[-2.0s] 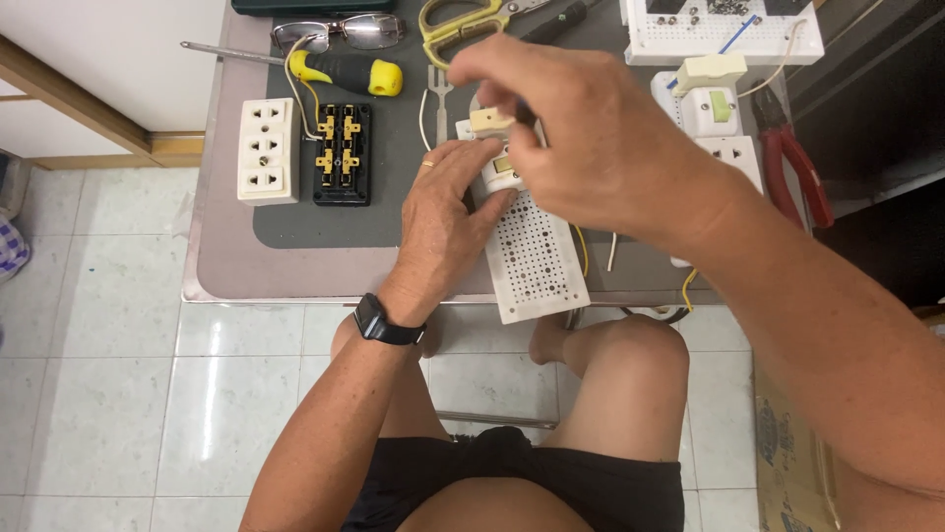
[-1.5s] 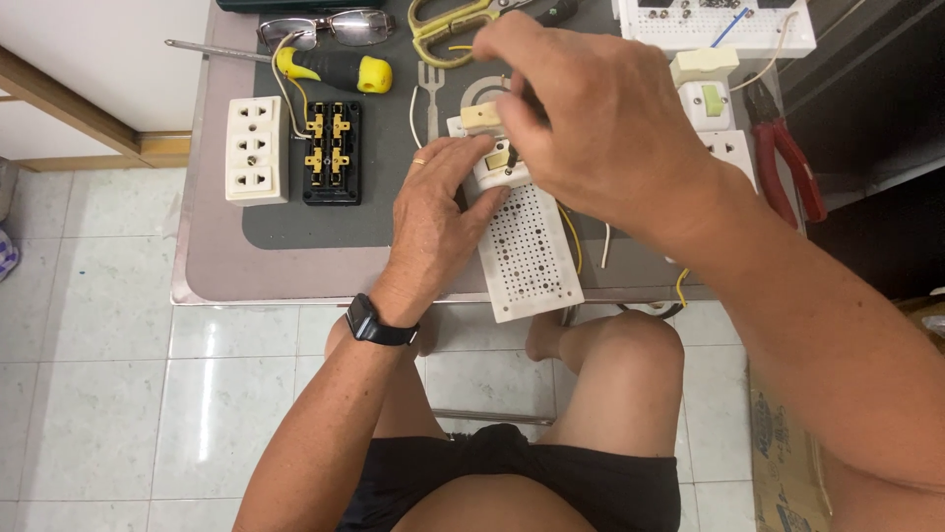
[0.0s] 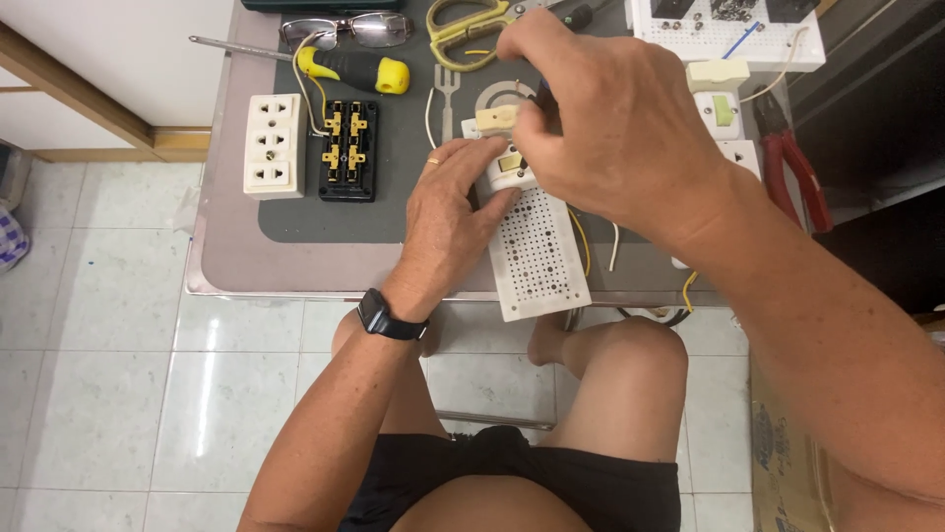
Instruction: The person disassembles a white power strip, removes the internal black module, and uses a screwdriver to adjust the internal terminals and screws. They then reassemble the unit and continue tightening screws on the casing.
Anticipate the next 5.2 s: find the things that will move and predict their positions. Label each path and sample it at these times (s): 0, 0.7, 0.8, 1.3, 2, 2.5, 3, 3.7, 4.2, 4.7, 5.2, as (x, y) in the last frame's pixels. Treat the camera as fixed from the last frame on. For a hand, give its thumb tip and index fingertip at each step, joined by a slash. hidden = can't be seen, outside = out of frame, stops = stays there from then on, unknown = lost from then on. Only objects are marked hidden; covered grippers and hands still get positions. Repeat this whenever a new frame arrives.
black and blue screwdriver: (543, 103) (536, 103) (539, 99) (545, 98) (550, 107) (547, 104) (555, 96) (549, 89) (525, 78) (535, 84) (533, 86)
right hand: (552, 106)/(520, 58) (545, 99)/(511, 60) (514, 77)/(528, 73) (543, 93)/(508, 51) (540, 76)/(521, 67) (566, 109)/(498, 56) (565, 88)/(518, 47) (520, 67)/(534, 47) (511, 72)/(483, 39) (530, 41)/(523, 35) (537, 49)/(496, 23)

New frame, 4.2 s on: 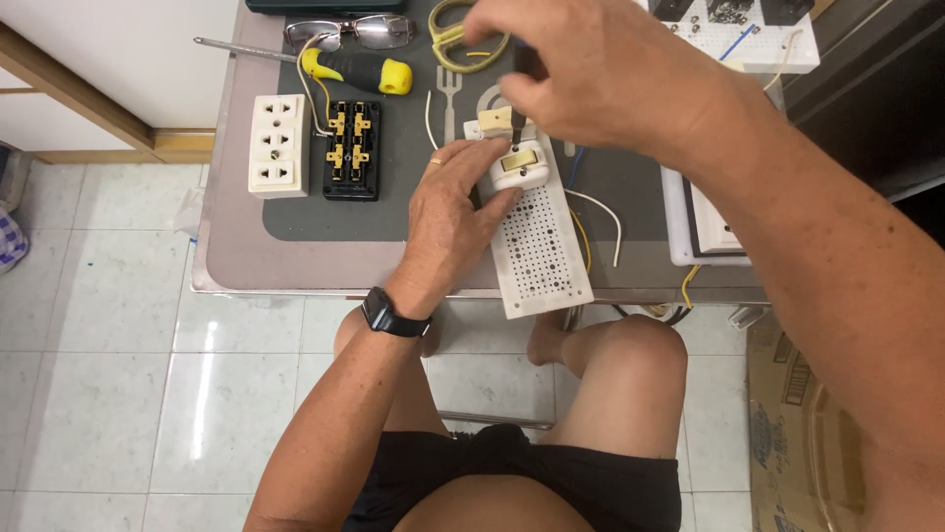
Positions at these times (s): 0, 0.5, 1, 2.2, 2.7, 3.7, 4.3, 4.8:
right hand: (513, 72)/(486, 39) (531, 42)/(525, 35) (538, 49)/(498, 24) (537, 61)/(485, 18) (518, 50)/(504, 26) (517, 52)/(515, 18) (530, 69)/(468, 34) (510, 62)/(471, 57)

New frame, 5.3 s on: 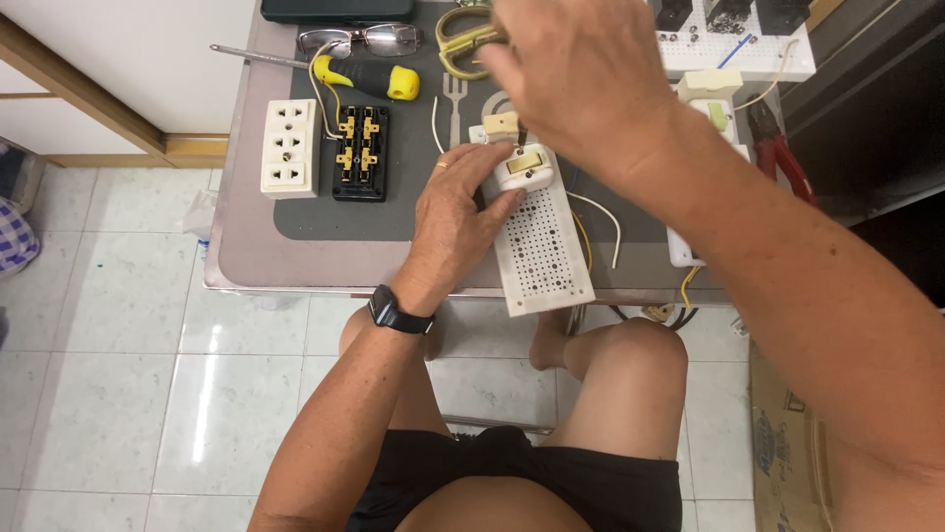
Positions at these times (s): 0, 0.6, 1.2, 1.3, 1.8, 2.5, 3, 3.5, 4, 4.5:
black and blue screwdriver: (530, 80) (534, 78) (527, 84) (525, 80) (539, 83) (572, 98) (671, 176) (656, 159) (592, 140) (577, 140)
left hand: (518, 194)/(513, 147) (515, 195)/(512, 148) (517, 195)/(511, 147) (518, 195)/(511, 147) (516, 195)/(511, 147) (533, 194)/(521, 144) (530, 186)/(528, 144) (538, 193)/(531, 124) stops
right hand: (496, 46)/(516, 42) (537, 60)/(513, 29) (524, 47)/(492, 28) (524, 61)/(481, 31) (527, 53)/(512, 33) (576, 82)/(527, 23) (688, 151)/(694, 102) (684, 132)/(692, 91) (597, 99)/(598, 73) (561, 98)/(519, 73)

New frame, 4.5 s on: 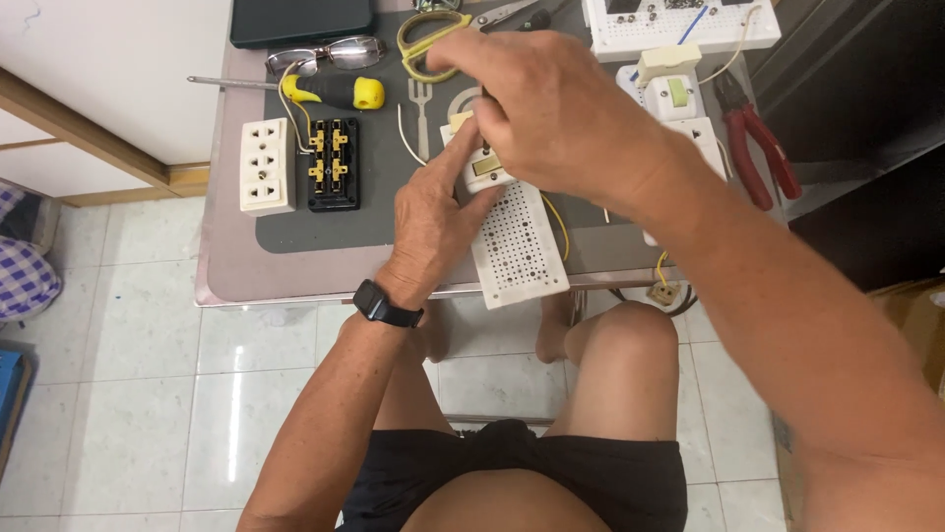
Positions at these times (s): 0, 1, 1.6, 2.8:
black and blue screwdriver: (513, 129) (486, 132) (504, 110) (589, 181)
white switch with cream rocker: (489, 167) (489, 167) (493, 167) (494, 147)
left hand: (500, 192)/(482, 112) (497, 193)/(473, 116) (503, 192)/(476, 113) (499, 169)/(489, 104)
right hand: (494, 90)/(449, 70) (491, 68)/(462, 50) (495, 67)/(470, 50) (604, 153)/(584, 125)

